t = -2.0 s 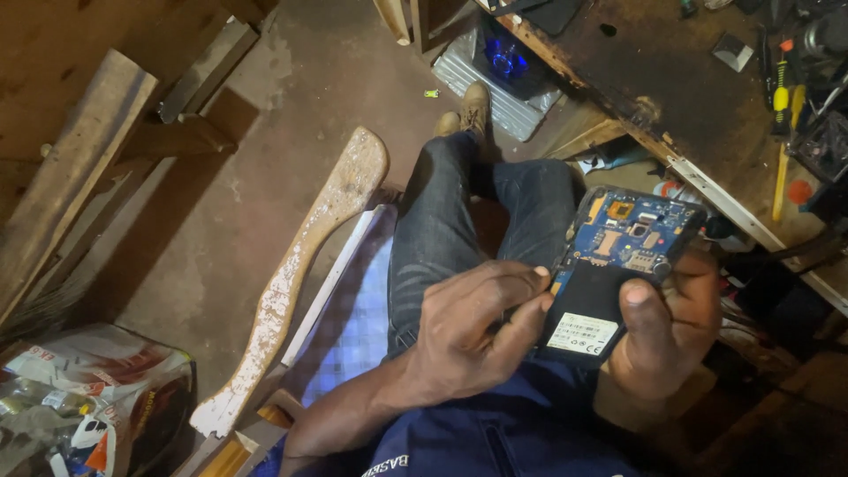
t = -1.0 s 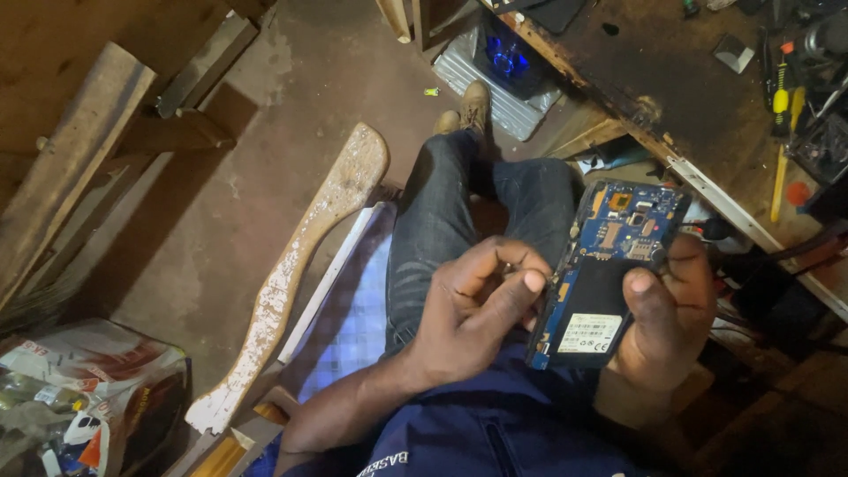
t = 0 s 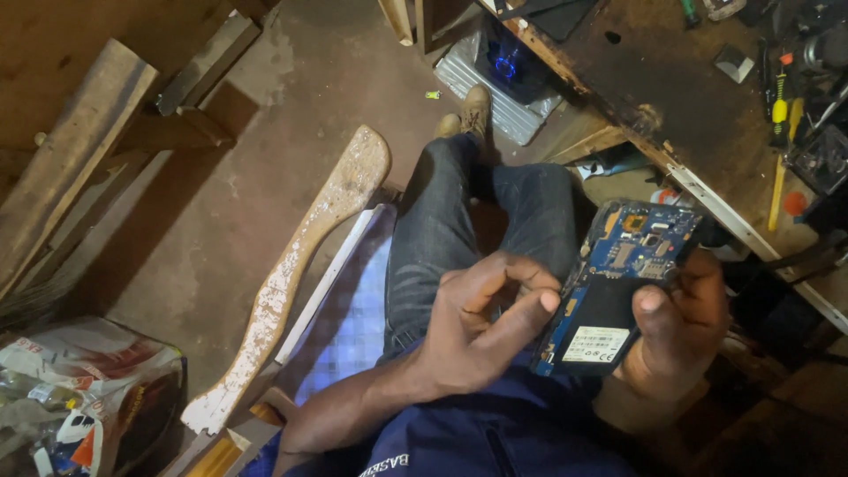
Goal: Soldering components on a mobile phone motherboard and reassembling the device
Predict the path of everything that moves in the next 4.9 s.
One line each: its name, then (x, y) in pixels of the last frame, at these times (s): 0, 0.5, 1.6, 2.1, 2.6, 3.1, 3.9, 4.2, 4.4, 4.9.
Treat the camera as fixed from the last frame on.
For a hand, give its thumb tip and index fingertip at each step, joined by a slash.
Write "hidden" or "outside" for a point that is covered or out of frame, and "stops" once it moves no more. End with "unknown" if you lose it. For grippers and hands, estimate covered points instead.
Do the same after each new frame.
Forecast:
opened phone with exposed blue motherboard: (616, 284) (615, 284) (611, 248) (602, 239) (602, 240) (603, 241) (564, 226) (511, 205) (455, 208) (435, 223)
left hand: (554, 293)/(552, 292) (551, 288)/(549, 290) (545, 268)/(547, 258) (528, 235)/(534, 252) (547, 245)/(547, 236) (540, 244)/(562, 236) (503, 232)/(503, 239) (457, 224)/(461, 228) (401, 229)/(411, 225) (392, 247)/(398, 233)
right hand: (644, 294)/(659, 242) (636, 292)/(654, 251) (621, 261)/(649, 226) (628, 241)/(636, 199) (626, 243)/(635, 203) (628, 246)/(638, 200) (591, 233)/(610, 193) (537, 203)/(557, 152) (485, 205)/(492, 149) (458, 223)/(448, 169)

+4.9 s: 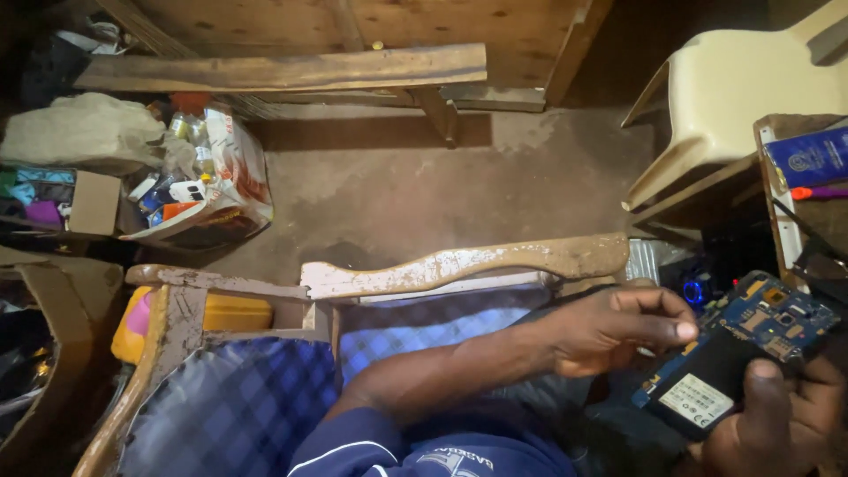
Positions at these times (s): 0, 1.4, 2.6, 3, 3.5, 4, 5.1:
opened phone with exposed blue motherboard: (731, 354) (692, 418) (676, 377) (697, 362) (720, 369) (737, 405) (687, 373)
left hand: (687, 337)/(688, 332) (671, 390)/(696, 383) (640, 347)/(656, 338) (665, 335)/(677, 339) (689, 346)/(690, 347) (697, 372)/(702, 384) (648, 347)/(675, 371)
right hand: (758, 371)/(765, 333) (724, 449)/(724, 438) (733, 423)/(706, 398) (737, 394)/(718, 376) (767, 405)/(742, 380) (782, 446)/(784, 421) (714, 379)/(725, 357)

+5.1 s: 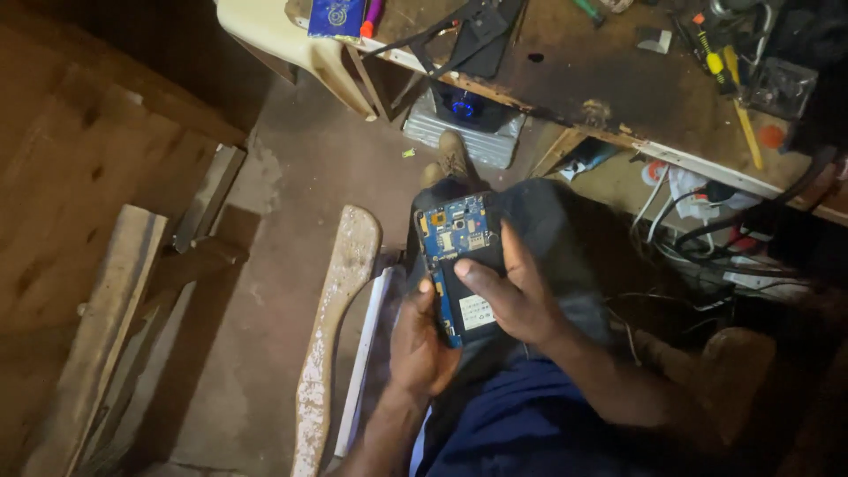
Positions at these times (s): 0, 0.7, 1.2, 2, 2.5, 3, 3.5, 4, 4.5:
opened phone with exposed blue motherboard: (461, 265) (471, 266) (476, 265) (494, 221) (547, 175) (588, 159) (598, 170) (579, 89) (572, 70)
left hand: (429, 282)/(465, 260) (443, 280)/(480, 260) (447, 280)/(487, 260) (450, 234)/(487, 216) (501, 189)/(550, 170) (549, 190)/(590, 166) (519, 225)/(531, 204) (453, 194)/(472, 191) (421, 182)/(436, 180)
right hand: (463, 265)/(457, 226) (471, 271)/(467, 228) (467, 266)/(478, 217) (524, 235)/(526, 210) (576, 202)/(578, 172) (608, 181)/(604, 158) (614, 165)/(614, 160) (585, 91)/(596, 76) (569, 79)/(589, 59)

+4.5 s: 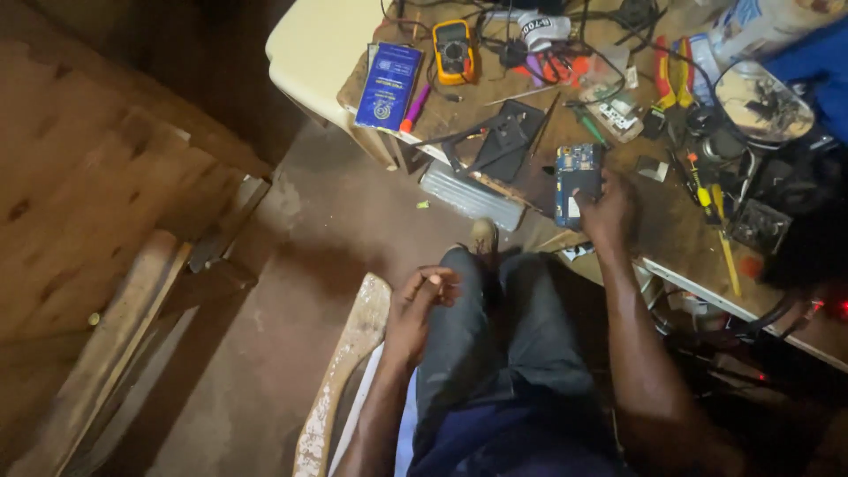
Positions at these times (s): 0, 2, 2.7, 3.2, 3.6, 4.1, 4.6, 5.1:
smartphone in blue case: hidden hidden (229, 316) (359, 266) (391, 248) (395, 269) (380, 220) (426, 164)
black charging cable: hidden hidden hidden hidden hidden hidden (615, 134) (501, 220)
right hand: (575, 191)/(593, 176) (299, 283)/(293, 270) (335, 330)/(335, 300) (572, 133)/(560, 134) (591, 107)/(592, 98) outside (649, 194)/(620, 183) (485, 229)/(490, 217)

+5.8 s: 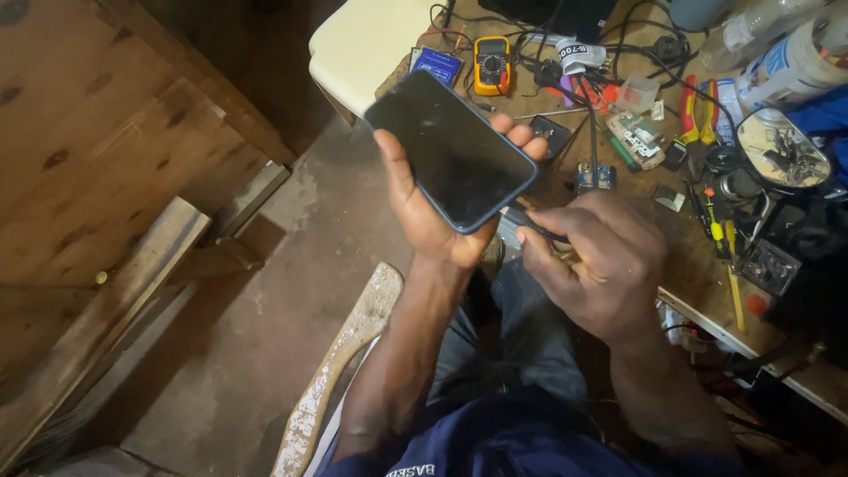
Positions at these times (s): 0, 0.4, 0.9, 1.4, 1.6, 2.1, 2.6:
smartphone in blue case: (450, 150) (401, 143) (397, 145) (406, 145) (413, 143) (450, 139) (463, 131)
black charging cable: (537, 228) (533, 227) (525, 234) (530, 232) (536, 230) (570, 129) (570, 129)
left hand: (376, 139)/(496, 118) (346, 159)/(469, 115) (354, 173)/(458, 120) (342, 193)/(472, 116) (350, 189)/(471, 108) (394, 183)/(461, 97) (402, 162)/(483, 114)
right hand: (527, 220)/(537, 217) (515, 220)/(524, 213) (510, 221)/(517, 218) (517, 231)/(527, 212) (562, 244)/(561, 231) (527, 236)/(503, 227) (540, 214)/(516, 222)

